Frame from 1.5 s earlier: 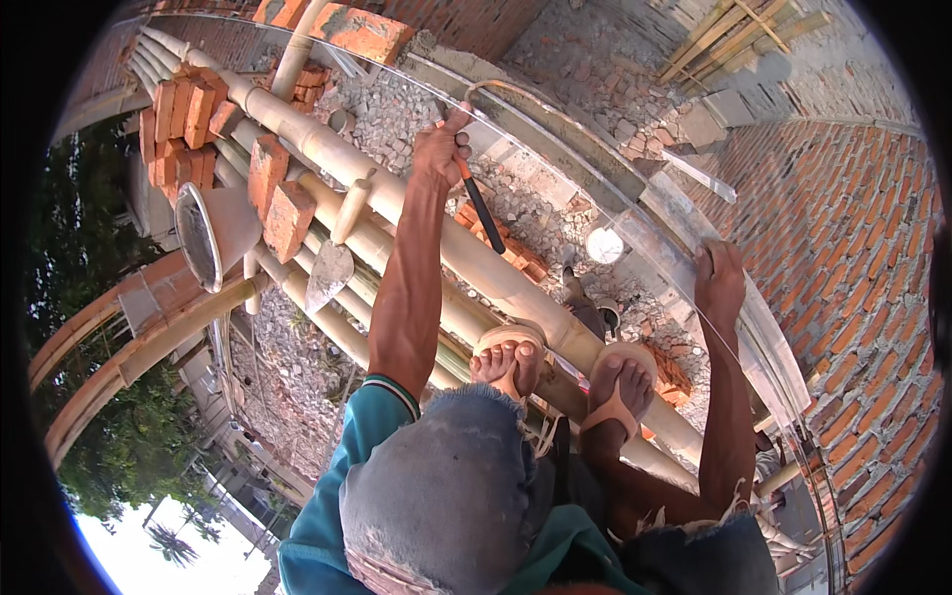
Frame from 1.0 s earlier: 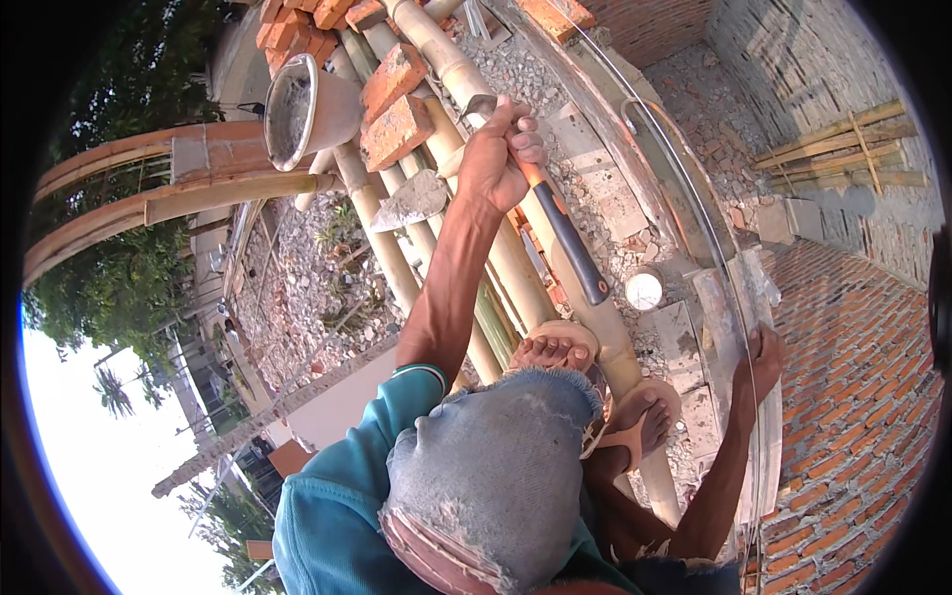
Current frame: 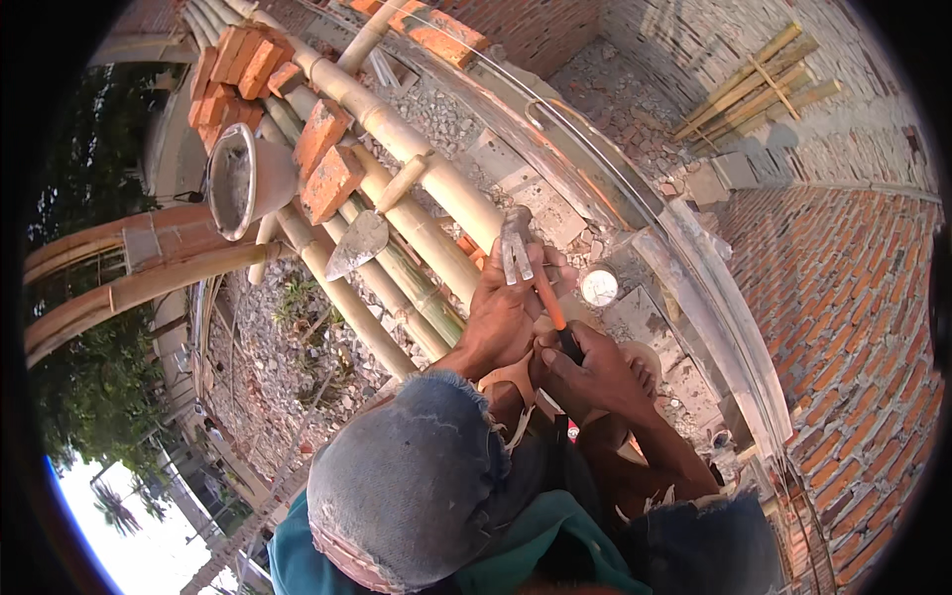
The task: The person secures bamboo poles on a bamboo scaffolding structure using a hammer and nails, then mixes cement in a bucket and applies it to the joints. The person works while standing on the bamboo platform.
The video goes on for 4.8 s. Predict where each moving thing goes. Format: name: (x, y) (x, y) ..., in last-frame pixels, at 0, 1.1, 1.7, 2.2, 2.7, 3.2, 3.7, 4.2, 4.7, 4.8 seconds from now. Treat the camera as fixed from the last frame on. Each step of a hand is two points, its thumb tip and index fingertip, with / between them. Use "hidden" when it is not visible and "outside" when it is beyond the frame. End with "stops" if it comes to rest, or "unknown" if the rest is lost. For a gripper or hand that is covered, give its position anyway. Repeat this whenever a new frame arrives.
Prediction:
claw hammer with orange and black handle: (547, 297) (617, 546) (655, 545) (655, 559) (696, 546) (694, 446) (671, 419) (659, 411) hidden hidden
left hand: (526, 252)/(537, 236) (560, 274)/(581, 260) (550, 298)/(561, 286) (518, 271)/(552, 250) (517, 283)/(524, 256) (516, 274)/(519, 245) (523, 222)/(515, 194) (552, 195)/(542, 192) (583, 188)/(582, 189) (587, 192)/(586, 194)
right hand: (541, 352)/(545, 336) (635, 552)/(628, 550) (646, 525)/(657, 524) (671, 542)/(673, 544) (705, 580)/(715, 566) (717, 442)/(709, 440) (675, 415)/(673, 409) (667, 417)/(667, 414) (658, 410)/(658, 407) (662, 411)/(663, 408)

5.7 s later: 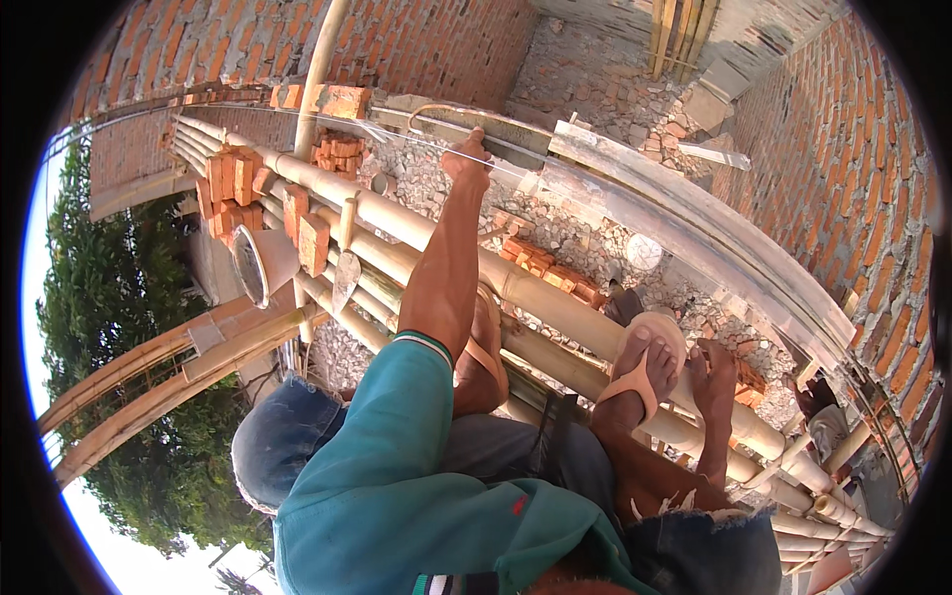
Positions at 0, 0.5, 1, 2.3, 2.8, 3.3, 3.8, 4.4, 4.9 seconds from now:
left hand: (478, 127)/(477, 141) (471, 124)/(471, 141) (404, 129)/(412, 132) (443, 126)/(436, 143) (419, 113)/(418, 132) (413, 128)/(418, 134) (404, 128)/(410, 133) (405, 126)/(410, 128) (407, 121)/(410, 129)
right hand: (696, 351)/(699, 342) (710, 338)/(715, 328) (736, 252)/(741, 239) (712, 259)/(713, 248) (718, 236)/(725, 217) (718, 234)/(722, 222) (701, 245)/(698, 234) stops

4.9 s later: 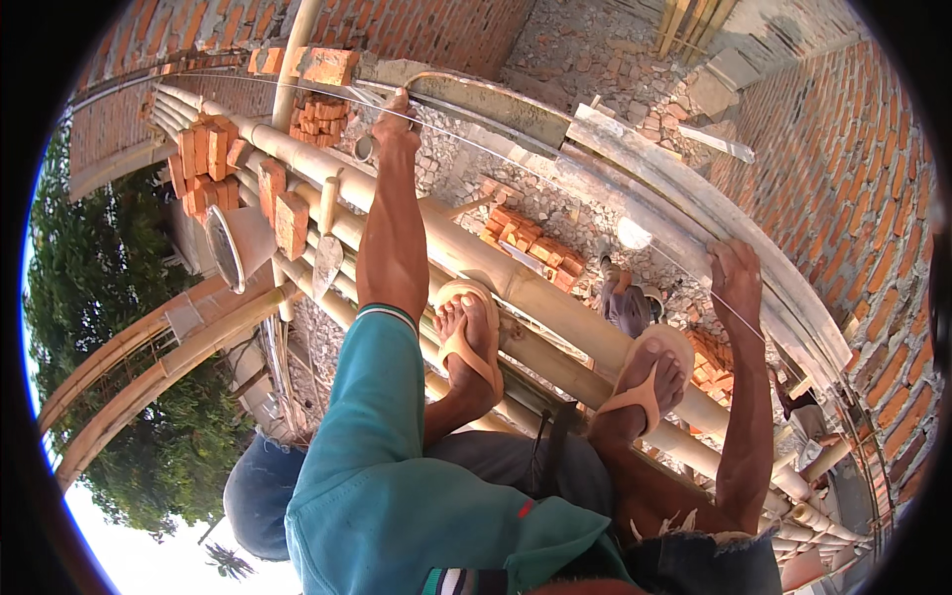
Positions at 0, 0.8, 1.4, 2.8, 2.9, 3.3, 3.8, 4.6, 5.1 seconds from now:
left hand: (399, 88)/(402, 97) (437, 71)/(426, 65) (529, 113)/(533, 94) (539, 148)/(536, 134) (539, 147)/(537, 133) (529, 135)/(524, 115) (395, 95)/(401, 101) (392, 95)/(384, 83) (400, 96)/(398, 83)
right hand: (716, 258)/(716, 246) (700, 270)/(710, 247) (697, 271)/(710, 244) (708, 260)/(711, 238) (706, 258)/(712, 237) (714, 249)/(722, 227) (722, 243)/(722, 224) (731, 248)/(725, 222) (733, 248)/(728, 224)

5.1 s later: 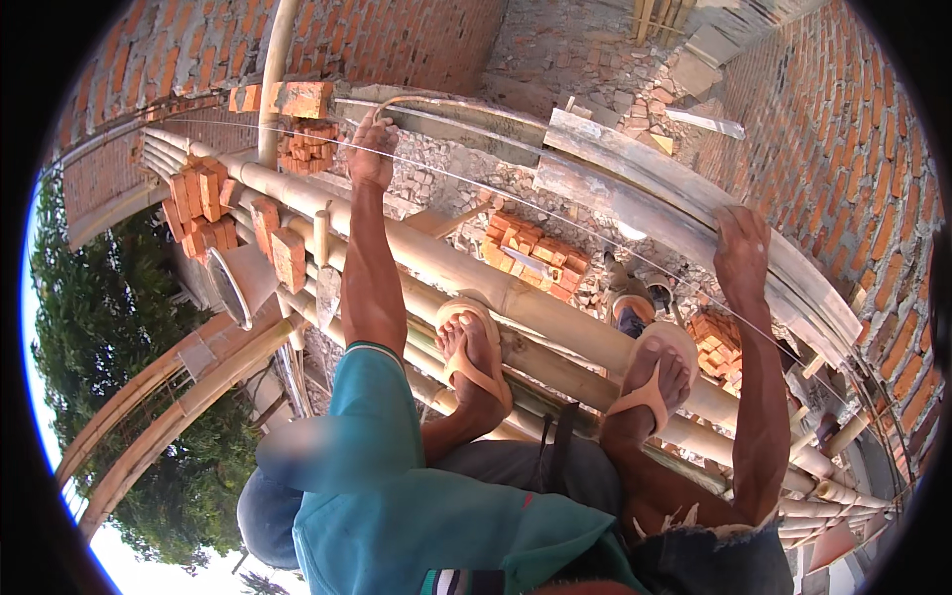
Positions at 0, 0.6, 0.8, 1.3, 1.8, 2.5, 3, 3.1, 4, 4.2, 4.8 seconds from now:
long steel rebar with hooked end: (654, 196) (658, 200) (657, 198) (661, 196) (659, 199) (654, 195) (655, 196) (655, 196) (633, 182) (632, 186) (652, 169)
left hand: (378, 121)/(375, 107) (383, 118)/(376, 105) (387, 114)/(380, 102) (375, 99)/(377, 114) (382, 110)/(365, 121) (377, 99)/(363, 113) (375, 114)/(380, 122) (375, 113)/(382, 121) (348, 99)/(355, 101) (346, 98)/(353, 100) (343, 88)/(327, 94)
right hand: (728, 234)/(720, 210) (725, 224)/(722, 210) (724, 221)/(723, 209) (723, 220)/(723, 210) (722, 221)/(723, 212) (716, 224)/(720, 207) (720, 223)/(721, 209) (719, 222)/(720, 208) (721, 234)/(723, 227) (729, 243)/(737, 233) (706, 510)/(721, 521)

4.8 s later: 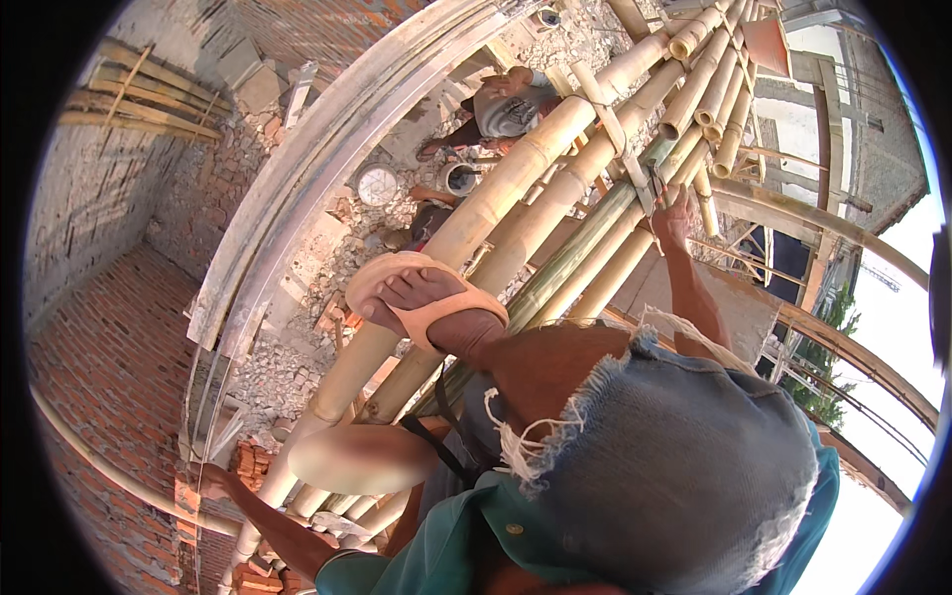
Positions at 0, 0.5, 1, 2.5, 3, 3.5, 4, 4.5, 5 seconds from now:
long steel rebar with hooked end: (286, 201) (294, 204) (298, 201) (305, 198) (301, 191) (299, 201) (273, 220) (290, 204) (284, 183)
long-handled metal pincers: (659, 186) (664, 185) (592, 92) (530, 42) (547, 25) (540, 22) (556, 31) (544, 18) (543, 27)
left hand: (184, 460)/(188, 472) (206, 372)/(189, 371) (224, 351)/(210, 344) (228, 342)/(222, 337) (227, 339)/(222, 336) (234, 332)/(230, 327) (214, 312)/(196, 319) (191, 341)/(184, 342) (168, 344)/(170, 350)
right hand: (663, 201)/(684, 184) (666, 211)/(675, 188) (595, 131)/(585, 140) (530, 49)/(521, 61) (557, 37)/(554, 49) (558, 28)/(537, 41) (571, 21)/(555, 30) (562, 31)/(552, 44) (559, 32)/(547, 45)

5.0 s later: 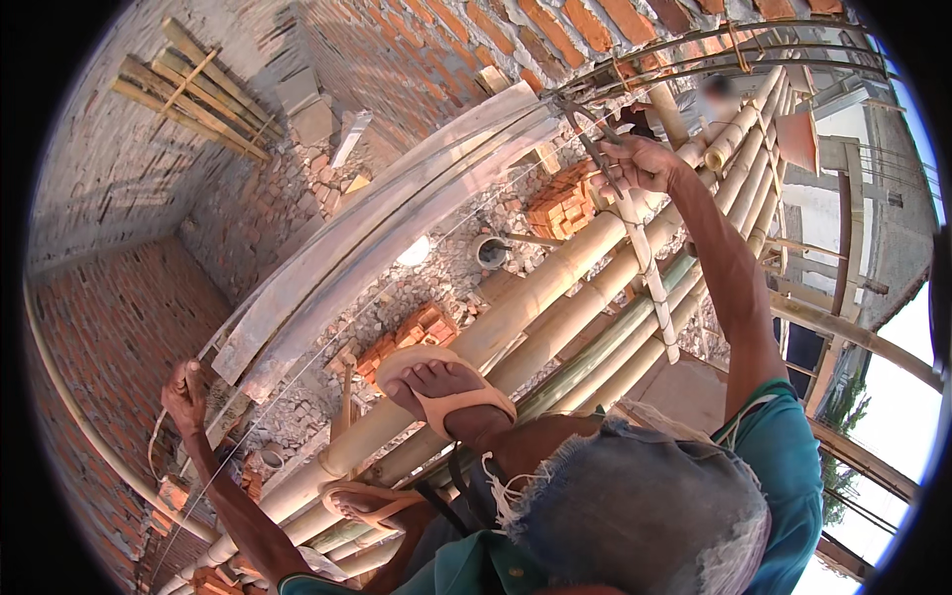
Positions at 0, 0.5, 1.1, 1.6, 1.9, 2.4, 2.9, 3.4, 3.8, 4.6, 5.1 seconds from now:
long steel rebar with hooked end: (327, 245) (336, 253) (339, 256) (336, 258) (333, 268) (300, 335) (311, 375) (344, 410) (363, 393) (400, 370) (400, 316)
long-handled metal pincers: (589, 134) (581, 135) (542, 128) (557, 141) (527, 212) (587, 366) (576, 372) (569, 373) (570, 376) (590, 355) (600, 348)
left hand: (191, 364)/(191, 368) (194, 365)/(195, 375) (195, 370)/(196, 377) (216, 379)/(208, 392) (218, 386)/(209, 400) (240, 418)/(234, 423) (252, 452)/(254, 461) (281, 464)/(277, 472) (285, 457)/(287, 465) (265, 457)/(268, 470) (260, 452)/(267, 465)
right hand: (604, 142)/(590, 153) (587, 147)/(571, 161) (536, 136)/(527, 140) (557, 150)/(546, 153) (545, 235)/(535, 243) (440, 371)/(442, 352) (456, 371)/(431, 345) (454, 367)/(431, 342) (457, 376)/(439, 343) (451, 392)/(446, 373) (443, 397)/(446, 383)

